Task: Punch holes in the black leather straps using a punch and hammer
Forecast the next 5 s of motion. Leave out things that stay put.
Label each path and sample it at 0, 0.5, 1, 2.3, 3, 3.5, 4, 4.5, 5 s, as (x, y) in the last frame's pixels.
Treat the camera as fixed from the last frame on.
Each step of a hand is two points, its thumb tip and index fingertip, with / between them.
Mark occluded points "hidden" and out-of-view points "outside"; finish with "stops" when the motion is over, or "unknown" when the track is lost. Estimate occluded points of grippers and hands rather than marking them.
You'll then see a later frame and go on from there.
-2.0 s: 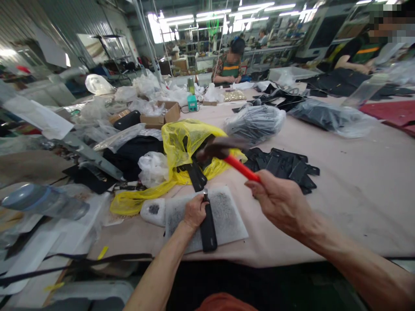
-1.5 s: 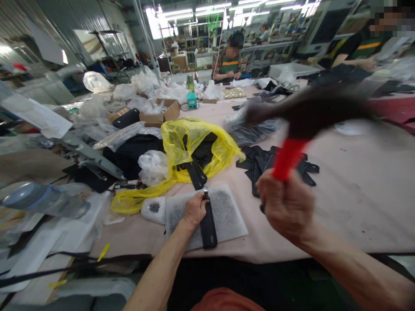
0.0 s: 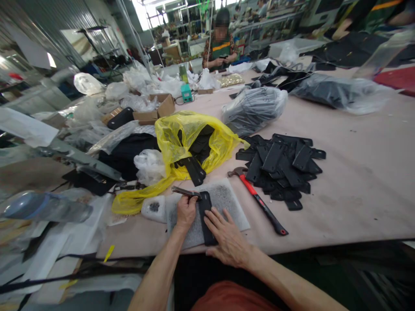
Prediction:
red and black claw hammer: (257, 198) (257, 198) (257, 198) (252, 188) (264, 197) (267, 201) (235, 174) (255, 159) (231, 193)
metal hole punch: (185, 192) (181, 193) (187, 188) (196, 187) (198, 185) (199, 185) (198, 186) (200, 184) (201, 187)
black leather strap: (207, 218) (196, 180) (197, 177) stops
right hand: (207, 248)/(204, 217) (199, 203)/(196, 185) (208, 197)/(202, 188) (246, 188)/(249, 183) (257, 195)/(268, 189) (263, 199)/(266, 209) (233, 181)/(239, 188) (241, 178)/(243, 185) (231, 189)/(243, 193)

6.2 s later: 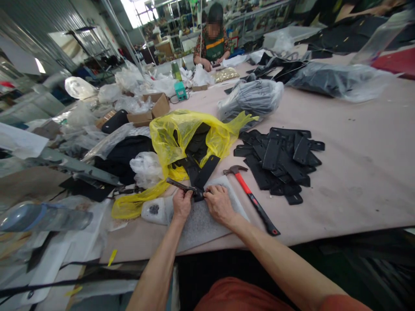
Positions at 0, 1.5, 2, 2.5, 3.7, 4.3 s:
black leather strap: (206, 174) (194, 177) (202, 180) (216, 188) (243, 175) (258, 172)
right hand: (207, 197)/(204, 196) (198, 185)/(199, 180) (205, 180)/(205, 180) (223, 190)/(223, 190) (247, 180)/(251, 179) (210, 173)/(213, 172)

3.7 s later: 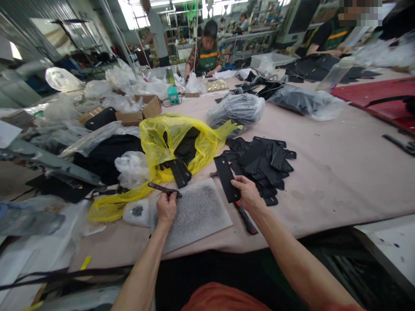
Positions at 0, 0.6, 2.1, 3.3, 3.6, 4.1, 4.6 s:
red and black claw hammer: (239, 205) (239, 205) (239, 205) (239, 205) (239, 205) (230, 199) (228, 159)
metal hole punch: (164, 189) (163, 189) (168, 193) (171, 193) (179, 189) (180, 189) (182, 188)
black leather strap: (227, 178) (239, 176) stops
black leather strap: (181, 173) (181, 173) (186, 216) (187, 216) (187, 217) stops
left hand: (173, 193)/(172, 193) (172, 194)/(173, 194) (177, 196)/(179, 193) (180, 195)/(182, 193) stops
right hand: (228, 182)/(232, 181) (196, 175)/(199, 174) (194, 229)/(193, 217) (195, 231)/(194, 217) (193, 230)/(193, 218) (227, 199)/(229, 201) (219, 172)/(222, 178)

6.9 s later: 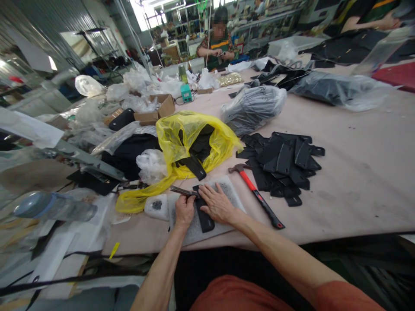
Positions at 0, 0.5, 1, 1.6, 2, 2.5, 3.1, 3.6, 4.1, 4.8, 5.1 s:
red and black claw hammer: (255, 192) (255, 192) (255, 192) (255, 192) (255, 192) (255, 192) (255, 192) (253, 194) (229, 192) (247, 186) (252, 185)
metal hole punch: (184, 192) (185, 196) (187, 198) (187, 188) (190, 189) (190, 189) (197, 187) (202, 185) stops
black leather strap: (204, 209) (205, 211) (203, 193) (199, 180) stops
left hand: (192, 196)/(194, 193) (193, 200)/(195, 198) (197, 203)/(199, 200) (196, 192)/(198, 190) (200, 193)/(201, 190) (200, 193)/(202, 190) stops
right hand: (202, 208)/(198, 192) (205, 211)/(200, 196) (210, 198)/(205, 186) (207, 200)/(207, 191) (207, 200)/(207, 191) (209, 199)/(208, 191) (226, 195)/(224, 189) (245, 193)/(248, 195) (236, 185)/(244, 191) unknown

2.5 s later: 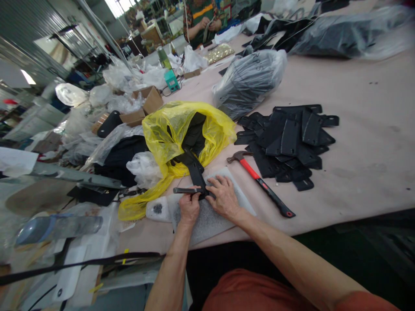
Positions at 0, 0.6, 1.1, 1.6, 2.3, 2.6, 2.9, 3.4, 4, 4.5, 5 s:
red and black claw hammer: (259, 180) (259, 180) (253, 188) (217, 200) (246, 180) (252, 176) (240, 166) (251, 180) stops
metal hole punch: (187, 190) (194, 186) (199, 183) (199, 184) (199, 184) (198, 185) (194, 185) (182, 188) (177, 191) (179, 189) (180, 189)
black leather strap: (197, 176) (196, 175) (196, 175) (196, 175) (196, 175) (196, 175) (196, 175) (196, 177) (198, 172) (291, 122) (291, 122)
left hand: (197, 192)/(199, 189) (199, 192)/(203, 187) (200, 193)/(202, 190) (200, 193)/(202, 190) (201, 194)/(203, 190) (200, 193)/(202, 190) (199, 193)/(201, 189) (191, 191)/(193, 188) (187, 193)/(189, 192) stops
right hand: (208, 196)/(205, 189) (225, 191)/(223, 184) (246, 185)/(249, 188) (225, 190)/(237, 194) unknown

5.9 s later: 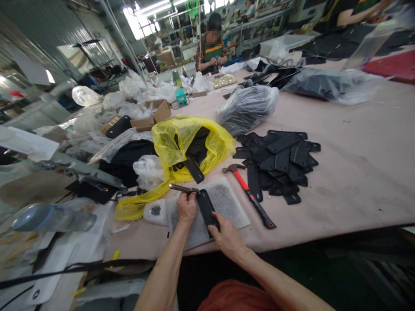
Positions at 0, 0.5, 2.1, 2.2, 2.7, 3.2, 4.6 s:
red and black claw hammer: (248, 191) (248, 191) (250, 195) (250, 189) (240, 176) (283, 140) (241, 189)
metal hole punch: (183, 188) (188, 189) (200, 186) (201, 186) (201, 187) (201, 185) (186, 194)
left hand: (193, 192)/(195, 191) (198, 193)/(200, 191) (201, 195)/(203, 191) (201, 195)/(203, 190) (201, 195)/(203, 190) (201, 195)/(203, 191) (194, 198)/(196, 195)
right hand: (212, 226)/(212, 213) (209, 227)/(210, 213) (244, 193)/(245, 195) (243, 182)/(244, 187) (235, 182)/(245, 187) (247, 168)/(249, 174) (206, 232)/(200, 208)

